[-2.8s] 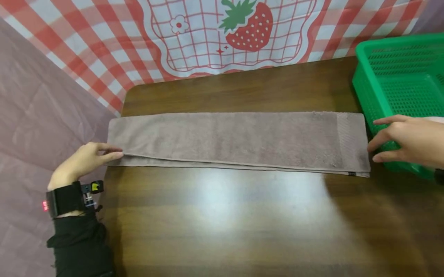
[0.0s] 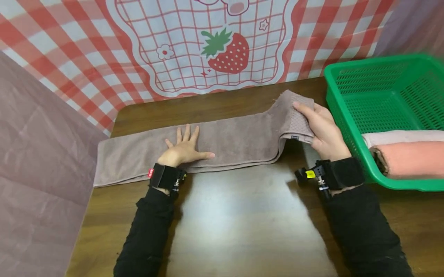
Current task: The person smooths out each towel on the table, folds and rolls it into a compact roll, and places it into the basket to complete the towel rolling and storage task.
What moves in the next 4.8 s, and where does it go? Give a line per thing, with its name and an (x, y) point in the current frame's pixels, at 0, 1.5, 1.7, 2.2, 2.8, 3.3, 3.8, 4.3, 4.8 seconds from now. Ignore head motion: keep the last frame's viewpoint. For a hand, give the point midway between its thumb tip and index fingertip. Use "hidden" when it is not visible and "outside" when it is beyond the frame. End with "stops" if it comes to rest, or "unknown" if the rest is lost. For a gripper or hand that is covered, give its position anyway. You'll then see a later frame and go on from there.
gray-brown towel: (216, 143) (242, 145) (243, 147) (239, 141) (187, 139) (186, 146) (186, 146) (201, 146) (224, 144)
left hand: (211, 139) (239, 141) (247, 140) (248, 134) (233, 169) (233, 179) (233, 159) (251, 150) (268, 145)

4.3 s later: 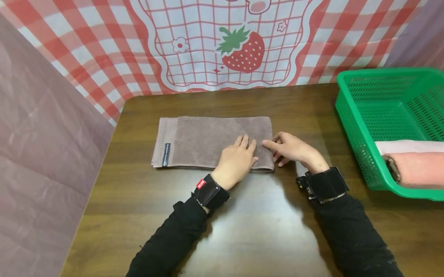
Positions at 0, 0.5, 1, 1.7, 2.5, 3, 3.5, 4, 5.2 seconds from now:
gray-brown towel: (214, 142) (237, 143) (233, 141) (225, 135) (228, 141) (241, 137) (241, 142) (239, 142) (244, 136)
left hand: (261, 150) (278, 146) (270, 146) (261, 133) (262, 134) (265, 131) (248, 126) (249, 135) (248, 139)
right hand: (270, 144) (291, 140) (274, 131) (261, 144) (275, 144) (273, 142) (247, 149) (260, 144) (253, 139)

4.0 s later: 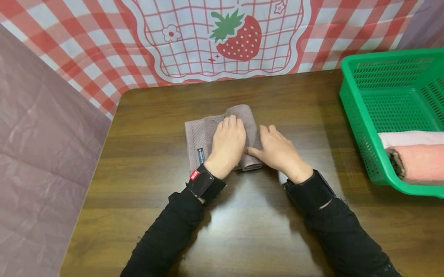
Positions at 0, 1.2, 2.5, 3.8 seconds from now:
gray-brown towel: (232, 137) (239, 131) (223, 140) (240, 152)
left hand: (245, 129) (243, 133) (219, 127) (241, 149)
right hand: (256, 138) (248, 133) (233, 141) (248, 154)

